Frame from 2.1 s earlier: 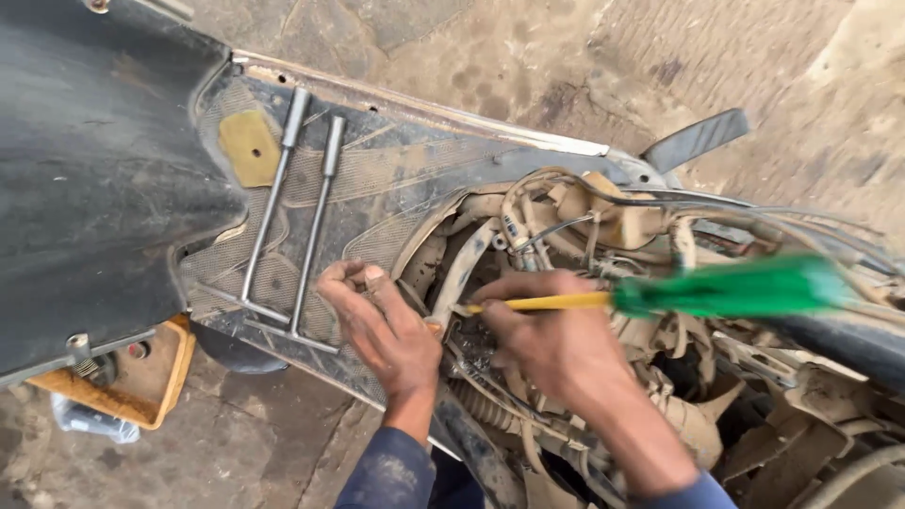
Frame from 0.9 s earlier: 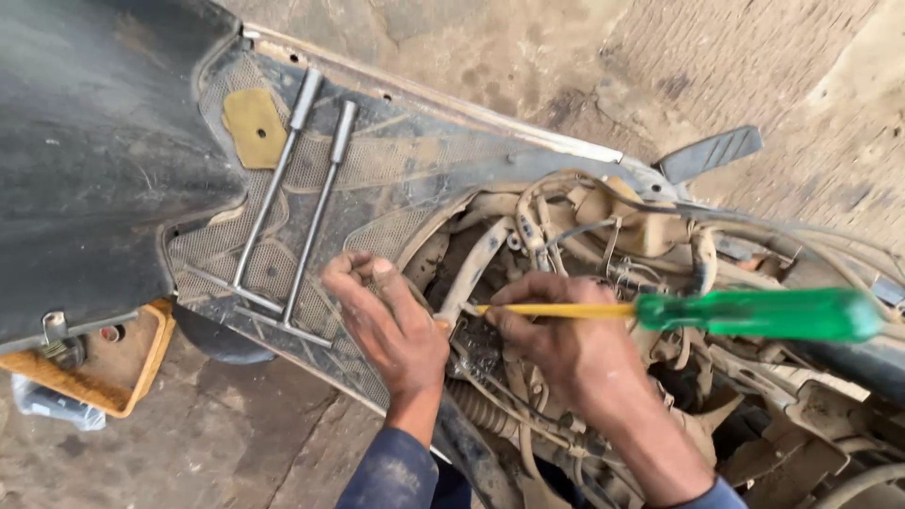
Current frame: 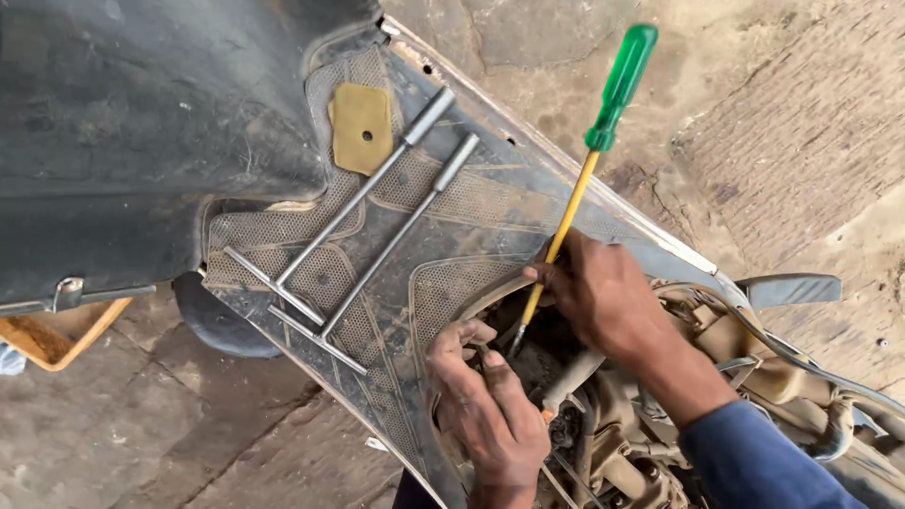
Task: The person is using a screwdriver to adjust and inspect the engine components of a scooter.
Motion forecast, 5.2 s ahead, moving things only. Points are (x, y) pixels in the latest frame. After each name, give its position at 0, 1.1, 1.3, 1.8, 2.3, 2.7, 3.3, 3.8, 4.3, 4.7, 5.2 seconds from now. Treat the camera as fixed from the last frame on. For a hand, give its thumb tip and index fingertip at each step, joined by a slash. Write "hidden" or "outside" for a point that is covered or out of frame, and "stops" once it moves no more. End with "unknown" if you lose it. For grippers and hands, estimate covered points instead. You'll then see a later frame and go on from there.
screwdriver with green handle and yellow shaft: (585, 173) (557, 173) (578, 138) (872, 364) outside outside outside outside outside outside outside
left hand: (488, 350)/(474, 327) (478, 347)/(457, 314) (472, 344)/(456, 313) (476, 342)/(464, 317) (475, 347)/(460, 318) (489, 356)/(477, 335) outside outside outside outside outside
right hand: (529, 266)/(558, 265) (522, 251)/(537, 263) (537, 242)/(549, 247) (737, 369)/(728, 348) (622, 476)/(630, 464) outside outside outside outside outside outside

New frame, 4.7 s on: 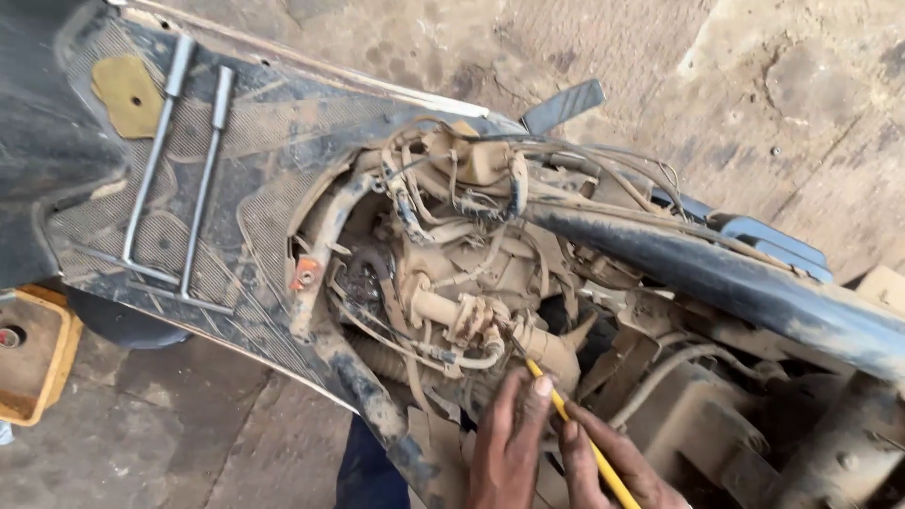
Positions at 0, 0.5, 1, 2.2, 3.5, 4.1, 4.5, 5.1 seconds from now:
screwdriver with green handle and yellow shaft: (611, 478) (692, 482) (564, 486) (625, 492) (610, 491) (601, 488) (580, 486) (714, 472)
left hand: (535, 391)/(528, 376) (536, 379)/(535, 365) (505, 375)/(534, 394) (523, 380)/(510, 379) (504, 390)/(501, 386) (498, 385)/(517, 384) (473, 378)/(506, 383) (520, 379)/(549, 388)
right hand: (569, 423)/(572, 403) (582, 399)/(580, 388) (542, 424)/(551, 419) (551, 413)/(562, 406) (531, 427)/(540, 414) (526, 425)/(532, 415) (522, 435)/(522, 412) (553, 413)/(563, 405)

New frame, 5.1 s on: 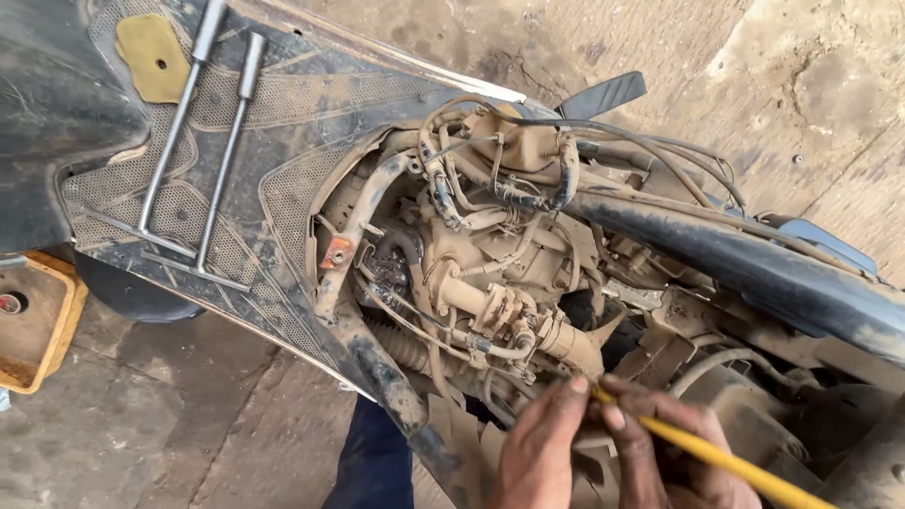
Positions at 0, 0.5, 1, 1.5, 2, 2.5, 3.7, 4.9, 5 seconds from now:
screwdriver with green handle and yellow shaft: (771, 485) (660, 483) (643, 475) (667, 480) (651, 470) (639, 456) (771, 201) (708, 125) (691, 142)
left hand: (562, 377)/(585, 387) (532, 351)/(553, 355) (528, 354)/(552, 361) (530, 348)/(549, 363) (519, 345)/(533, 347) (529, 350)/(541, 355) (494, 311)/(507, 296) (539, 287)/(548, 252) (536, 290)/(544, 256)
right hand: (599, 413)/(609, 406) (554, 381)/(558, 353) (551, 370)/(557, 346) (557, 368)/(560, 347) (548, 360)/(556, 341) (550, 359)/(562, 352) (547, 303)/(564, 293) (532, 296)/(545, 266) (529, 299)/(541, 272)

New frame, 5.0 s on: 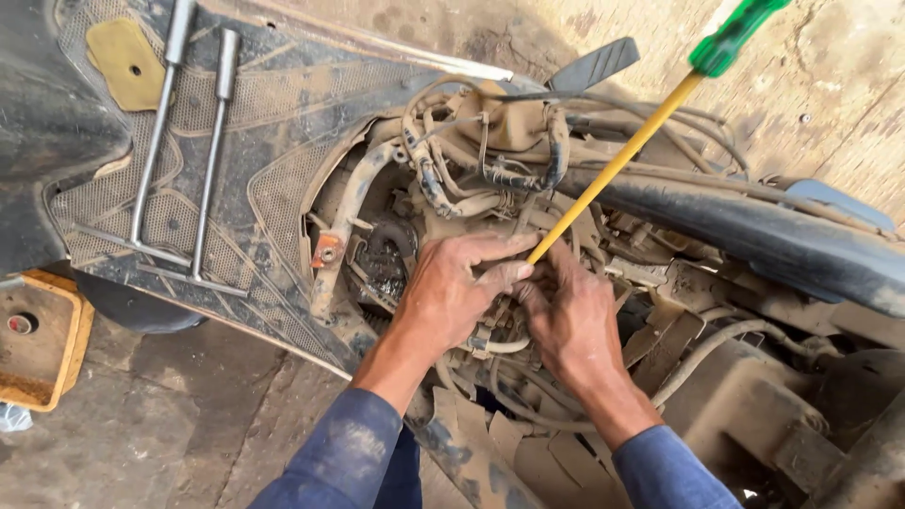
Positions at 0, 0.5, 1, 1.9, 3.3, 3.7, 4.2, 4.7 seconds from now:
screwdriver with green handle and yellow shaft: (679, 93) (640, 131) (660, 110) (663, 117) (626, 140) (704, 147) (706, 133) (666, 105)
left hand: (527, 268)/(533, 232) (520, 282)/(528, 246) (539, 270)/(542, 235) (535, 263)/(534, 228) (530, 277)/(519, 249) (556, 269)/(544, 240) (553, 267)/(549, 236) (551, 262)/(555, 228)
right hand: (522, 279)/(532, 249) (512, 296)/(520, 261) (519, 290)/(523, 268) (512, 282)/(521, 253) (516, 297)/(526, 267) (539, 285)/(547, 264) stops

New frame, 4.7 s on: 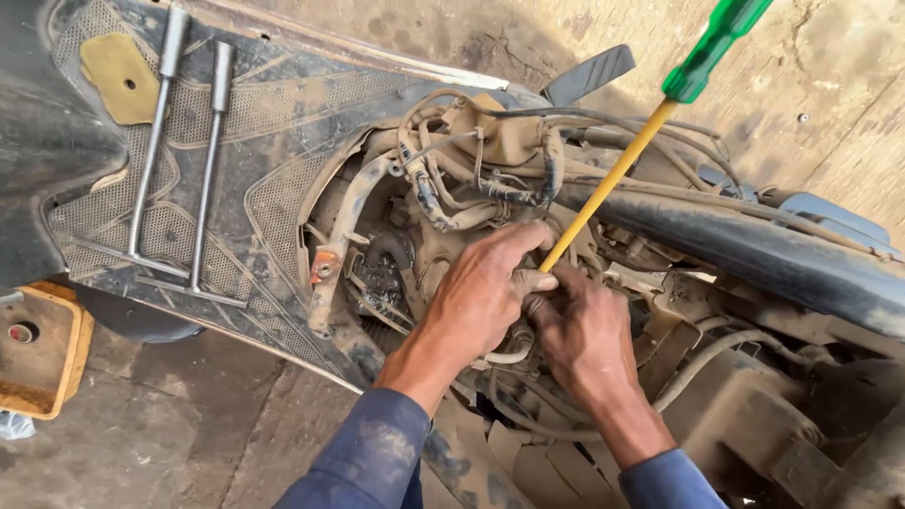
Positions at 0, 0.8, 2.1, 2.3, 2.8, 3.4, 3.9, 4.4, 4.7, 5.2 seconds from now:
screwdriver with green handle and yellow shaft: (656, 120) (704, 122) outside outside (618, 494) (611, 502) outside (600, 499) (610, 506) (618, 506)
left hand: (546, 278)/(550, 244) (533, 271)/(554, 236) (577, 440)/(592, 425) (551, 415)/(567, 382) (559, 389)/(506, 356) (564, 397)/(526, 387) (553, 398)/(529, 386) (549, 390)/(521, 377) (557, 391)/(529, 374) (561, 394)/(528, 381)
right hand: (538, 296)/(547, 275) (537, 292)/(547, 269) outside/(840, 493) outside/(743, 506) outside/(632, 480) outside/(624, 496) outside/(627, 503) outside/(617, 508) outside outside/(624, 497)

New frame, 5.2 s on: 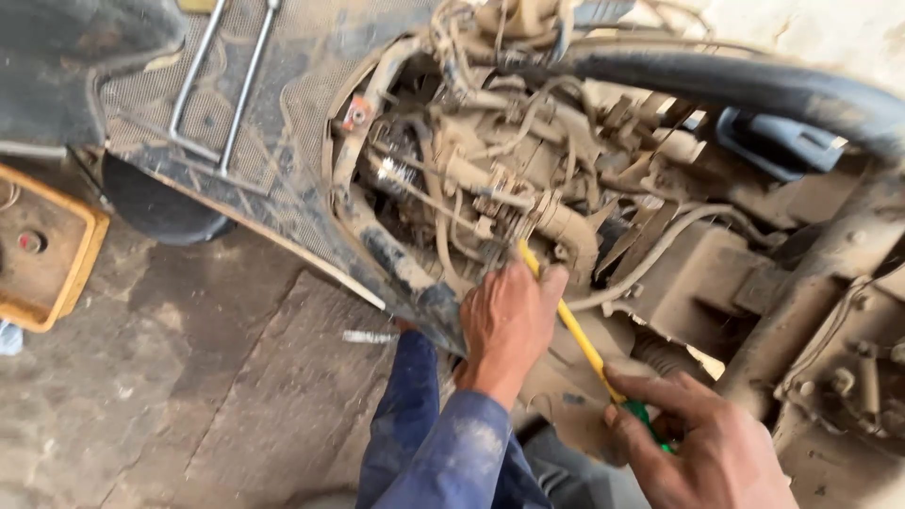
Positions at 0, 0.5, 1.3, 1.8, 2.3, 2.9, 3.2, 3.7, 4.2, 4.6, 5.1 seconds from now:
screwdriver with green handle and yellow shaft: (602, 372) (614, 371) (547, 340) (536, 331) (508, 346) (614, 416) (615, 417) (724, 344) (547, 340) (541, 397) (537, 381)
left hand: (560, 269)/(528, 270) (560, 267)/(526, 262) (528, 247)/(532, 263) (524, 249)/(525, 258) (509, 261)/(524, 277) (579, 269)/(567, 283) (584, 258)/(580, 275) (547, 256)/(556, 269) (399, 291)/(423, 298) (534, 275)/(517, 278) (535, 280)/(523, 287)
right hand: (609, 409)/(608, 364) (617, 414)/(617, 374) (528, 431)/(535, 389) (515, 375)/(516, 372) (478, 370)/(490, 358) (623, 469)/(618, 449) (614, 463)/(615, 434) (679, 393)/(688, 349) (533, 356)/(518, 352) (547, 417)/(540, 406) (538, 392)/(543, 353)

